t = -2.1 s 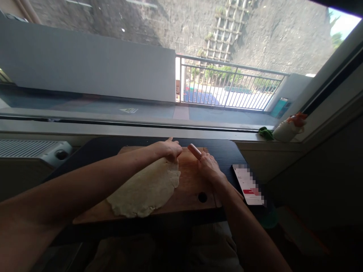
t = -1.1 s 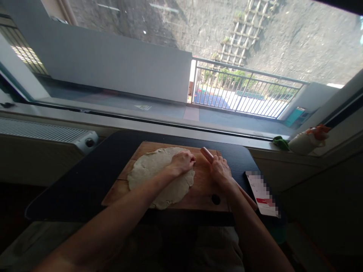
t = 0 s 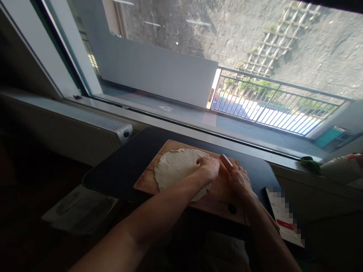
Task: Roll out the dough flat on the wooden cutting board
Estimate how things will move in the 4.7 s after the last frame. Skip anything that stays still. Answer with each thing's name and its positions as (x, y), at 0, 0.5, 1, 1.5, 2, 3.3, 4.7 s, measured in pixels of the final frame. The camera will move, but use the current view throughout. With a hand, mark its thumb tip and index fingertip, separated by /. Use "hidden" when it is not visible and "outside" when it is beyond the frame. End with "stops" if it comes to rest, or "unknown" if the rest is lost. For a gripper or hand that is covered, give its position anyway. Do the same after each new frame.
wooden rolling pin: (246, 188) (245, 187) (241, 187) (238, 197) (240, 186) (233, 188) (236, 172)
left hand: (218, 171)/(215, 168) (211, 166)/(209, 168) (210, 180)/(210, 167) (199, 183)/(202, 176) (199, 183)/(202, 177) (199, 183)/(202, 177) (183, 156)/(181, 154)
right hand: (229, 171)/(231, 167) (229, 171)/(231, 166) (226, 176)/(225, 169) (213, 171)/(218, 163) (214, 166)/(221, 160) (209, 163)/(214, 156) (222, 163)/(219, 159)

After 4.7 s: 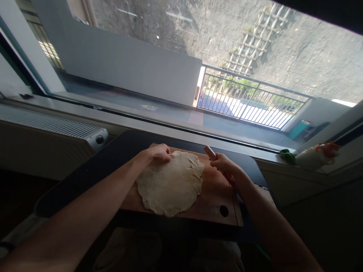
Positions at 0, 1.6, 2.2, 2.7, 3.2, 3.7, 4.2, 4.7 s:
flat sheet of pale dough: (170, 181) (178, 178) (179, 178) (177, 178) stops
wooden rolling pin: (226, 173) (234, 184) (233, 183) (230, 182) (230, 195) (227, 194) (228, 201) (228, 199)
left hand: (171, 161)/(168, 159) (172, 183)/(174, 176) (160, 187)/(156, 186) (195, 180)/(198, 175) (207, 180)/(207, 168) (207, 180)/(208, 168) (206, 182)/(211, 175) (206, 182)/(209, 179)
right hand: (212, 165)/(209, 160) (215, 171)/(217, 170) (214, 170)/(217, 169) (217, 171)/(216, 164) (220, 188)/(223, 178) (220, 189)/(222, 177) (223, 197)/(224, 185) (219, 192)/(221, 182)

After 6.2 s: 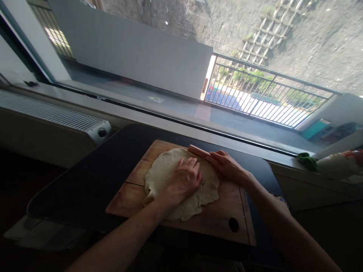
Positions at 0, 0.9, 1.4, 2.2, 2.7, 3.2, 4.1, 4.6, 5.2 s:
wooden rolling pin: (222, 163) (223, 159) (224, 159) (224, 159) (223, 160) (226, 167) (228, 201) (232, 199) (264, 194)
left hand: (201, 173)/(202, 166) (199, 155)/(198, 155) (192, 153)/(190, 154) (193, 146)/(192, 148) (192, 162)/(190, 150) (202, 180)/(201, 165) (213, 203)/(215, 185) (215, 202)/(216, 186) unknown
right hand: (212, 160)/(210, 159) (215, 152)/(214, 155) (216, 153)/(214, 154) (216, 153)/(215, 154) (215, 154)/(215, 154) (218, 163)/(217, 160) (225, 192)/(225, 187) (228, 194)/(228, 189) (258, 196)/(248, 185)

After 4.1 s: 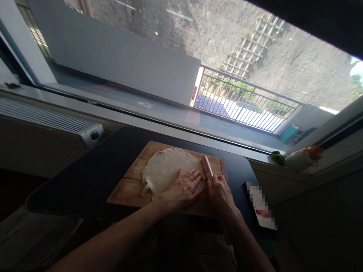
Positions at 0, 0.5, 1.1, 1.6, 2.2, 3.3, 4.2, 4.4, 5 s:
wooden rolling pin: (214, 190) (217, 189) (242, 182) (242, 183) (237, 207) (247, 211) (199, 212) (197, 210) (194, 211)
right hand: (212, 182)/(212, 180) (214, 184)/(214, 181) (237, 184)/(230, 176) (238, 183)/(230, 176) (238, 212)/(228, 200) (243, 213)/(232, 200) (195, 219)/(182, 207) (194, 217)/(182, 205) (193, 216)/(181, 207)

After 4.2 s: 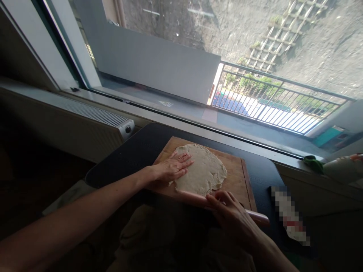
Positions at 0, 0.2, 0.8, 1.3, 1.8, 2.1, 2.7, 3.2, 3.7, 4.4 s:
wooden rolling pin: (221, 206) (218, 204) (215, 205) (214, 204) (215, 205) (196, 199) (196, 200) (192, 194) stops
left hand: (186, 171)/(194, 163) (186, 170)/(194, 162) (175, 184)/(174, 185) (172, 174)/(179, 168) (172, 172)/(179, 166) (170, 169)/(176, 164) (175, 179)/(181, 163) (175, 172)/(179, 158) (181, 184)/(181, 184) (176, 181)/(173, 181)
right hand: (216, 213)/(204, 199) (215, 211)/(204, 197) (215, 210)/(203, 198) (211, 210)/(200, 197) (210, 210)/(199, 197) (189, 202)/(180, 192) (215, 200)/(212, 187) (212, 198)/(216, 181) (223, 197)/(218, 195) (215, 196)/(217, 199)

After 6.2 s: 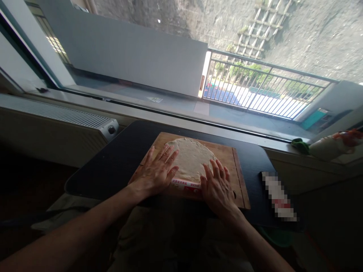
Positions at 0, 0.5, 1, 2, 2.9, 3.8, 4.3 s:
wooden rolling pin: (184, 186) (185, 197) (184, 187) (221, 167) (175, 192) (180, 180) (172, 179)
left hand: (176, 173)/(178, 157) (175, 183)/(180, 164) (177, 177)/(180, 159) (186, 189)/(192, 174) (160, 165)/(163, 151) (169, 154)/(169, 141) (147, 149)/(153, 140)
right hand: (205, 183)/(205, 170) (200, 193)/(202, 175) (198, 193)/(203, 173) (235, 178)/(231, 169) (182, 199)/(176, 189) (181, 188)/(181, 179) (183, 188)/(181, 183)

